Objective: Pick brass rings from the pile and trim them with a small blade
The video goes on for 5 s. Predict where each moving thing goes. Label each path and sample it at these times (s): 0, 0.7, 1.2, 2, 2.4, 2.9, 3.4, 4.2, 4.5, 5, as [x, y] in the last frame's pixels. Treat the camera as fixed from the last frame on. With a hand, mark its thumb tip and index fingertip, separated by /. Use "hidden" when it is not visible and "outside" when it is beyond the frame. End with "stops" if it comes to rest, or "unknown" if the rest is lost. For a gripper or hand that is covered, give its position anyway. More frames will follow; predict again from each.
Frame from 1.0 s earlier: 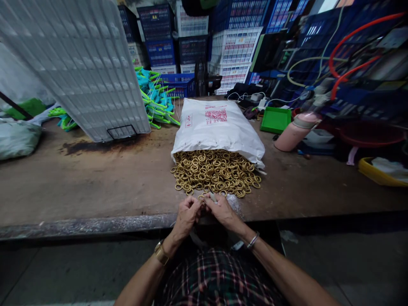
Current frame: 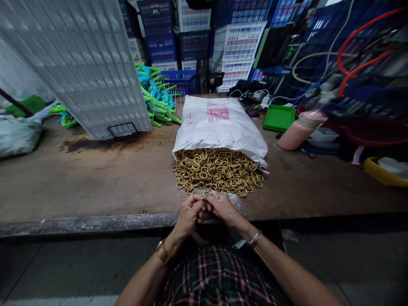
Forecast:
small blade with white handle: [214, 195] [213, 194] [207, 201] [210, 196] [209, 194] [211, 198] [212, 195] [210, 199] [206, 203] [211, 189]
handful of brass rings: hidden hidden hidden [188, 211] [187, 212] [194, 212] [198, 213] [195, 213] [194, 214] [191, 215]
left hand: [204, 200]/[203, 202] [203, 200]/[203, 205] [200, 198]/[201, 203] [190, 196]/[191, 200] [190, 198]/[191, 199] [200, 197]/[200, 199] [202, 199]/[203, 205] [199, 199]/[200, 204] [198, 199]/[199, 205] [194, 198]/[196, 204]
right hand: [206, 194]/[209, 205] [207, 193]/[208, 201] [209, 205]/[204, 204] [210, 197]/[209, 193] [209, 196]/[209, 191] [206, 198]/[206, 198] [205, 195]/[208, 204] [209, 201]/[207, 205] [208, 206]/[203, 207] [214, 193]/[210, 188]

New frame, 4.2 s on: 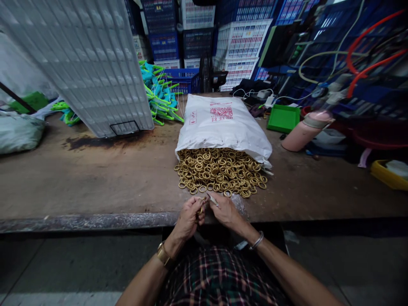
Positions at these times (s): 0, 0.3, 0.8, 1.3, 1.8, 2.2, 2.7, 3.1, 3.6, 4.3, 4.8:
small blade with white handle: [213, 200] [209, 203] [214, 190] [212, 190] [215, 199] [216, 199] [213, 203] [210, 206] [215, 193] [217, 193] [217, 201]
right hand: [211, 201]/[210, 205] [211, 206]/[206, 207] [217, 193]/[213, 188] [213, 190]/[211, 188] [208, 197]/[208, 200] [208, 197]/[211, 203] [213, 205]/[210, 207] [214, 209]/[209, 208] [217, 194]/[217, 189] [221, 195]/[217, 192] [209, 200]/[209, 204]

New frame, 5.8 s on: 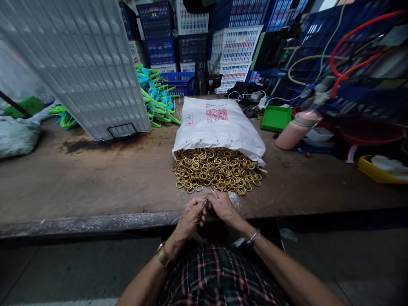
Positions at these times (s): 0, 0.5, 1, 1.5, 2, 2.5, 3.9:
small blade with white handle: [214, 195] [207, 204] [202, 192] [202, 190] [210, 200] [212, 196] [208, 199]
handful of brass rings: hidden hidden [190, 219] [186, 215] [194, 218] hidden [202, 227]
brass ring: hidden hidden hidden hidden [201, 203] [204, 204] [216, 223]
left hand: [206, 201]/[205, 207] [204, 201]/[203, 207] [193, 201]/[196, 207] [185, 198]/[189, 206] [198, 199]/[199, 203] [203, 202]/[205, 206] [215, 224]/[212, 232]
right hand: [209, 194]/[210, 203] [210, 208]/[205, 207] [204, 194]/[202, 189] [202, 191]/[203, 187] [204, 200]/[205, 199] [205, 198]/[207, 205] [213, 203]/[209, 201]

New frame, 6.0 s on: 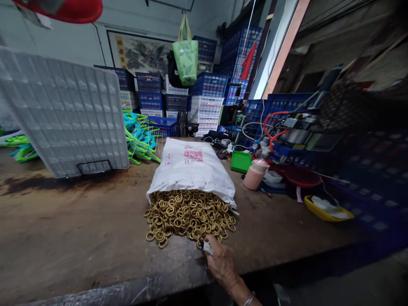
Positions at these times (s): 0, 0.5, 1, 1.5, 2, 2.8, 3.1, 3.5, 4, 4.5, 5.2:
small blade with white handle: [207, 247] [203, 247] [206, 245] [211, 244] [205, 246] [201, 253] [202, 251] [196, 263] [191, 263] [197, 250] [206, 241]
brass ring: hidden hidden hidden [202, 243] [195, 250] [191, 263] [192, 261] [189, 259] [186, 260] [192, 264] [175, 278]
right hand: [211, 247]/[204, 241] [208, 247]/[202, 240] [209, 246]/[205, 243] [208, 244]/[204, 239] [197, 250]/[194, 249] [192, 251]/[194, 263] [192, 250]/[194, 263] [194, 263]/[192, 270] [195, 267]/[189, 267] [199, 252]/[195, 249] [201, 239]/[198, 239]

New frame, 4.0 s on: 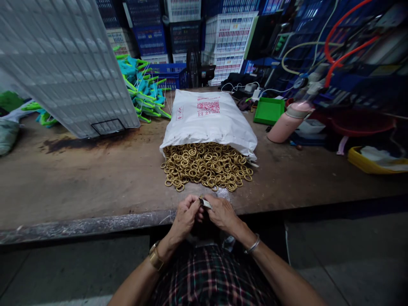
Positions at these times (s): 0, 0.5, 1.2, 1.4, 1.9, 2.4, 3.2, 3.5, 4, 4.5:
small blade with white handle: [206, 203] [212, 195] [220, 188] [215, 195] [209, 193] [206, 199] [203, 188] [204, 186] [206, 189] [207, 189]
brass ring: [201, 201] [207, 204] [192, 212] hidden hidden hidden [185, 216] [185, 213] hidden hidden
brass ring: hidden hidden hidden [205, 192] [200, 196] [200, 196] [187, 211] [186, 208] hidden hidden
left hand: [201, 199]/[201, 205] [204, 206]/[207, 213] [196, 196]/[196, 201] [200, 193]/[200, 193] [199, 195]/[201, 201] [198, 195]/[199, 202] [190, 198]/[192, 200] [188, 197]/[189, 201] [192, 194]/[190, 198] [200, 201]/[203, 199]
right hand: [209, 206]/[204, 206] [213, 196]/[209, 194] [215, 186]/[212, 187] [208, 192]/[205, 195] [201, 192]/[203, 200] [204, 198]/[202, 202] [205, 189]/[205, 184] [206, 188]/[204, 185] [205, 190]/[204, 187] [207, 191]/[206, 189]

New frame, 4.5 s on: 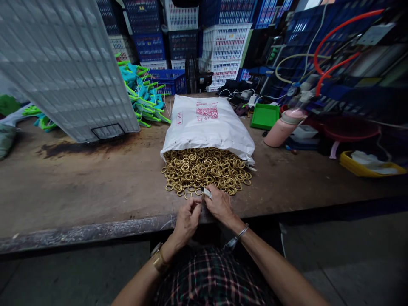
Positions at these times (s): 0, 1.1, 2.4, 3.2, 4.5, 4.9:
small blade with white handle: [207, 193] [212, 195] [202, 206] [206, 197] [206, 202] [201, 209]
brass ring: [198, 201] [202, 202] [196, 205] [198, 203] [197, 207] [195, 208]
left hand: [202, 206]/[204, 204] [201, 203]/[201, 207] [196, 202]/[195, 207] [196, 203]/[197, 210] stops
right hand: [208, 195]/[206, 193] [202, 196]/[204, 203] [206, 209]/[200, 209] [197, 197]/[200, 206] [197, 200]/[199, 210] [204, 212]/[198, 212]

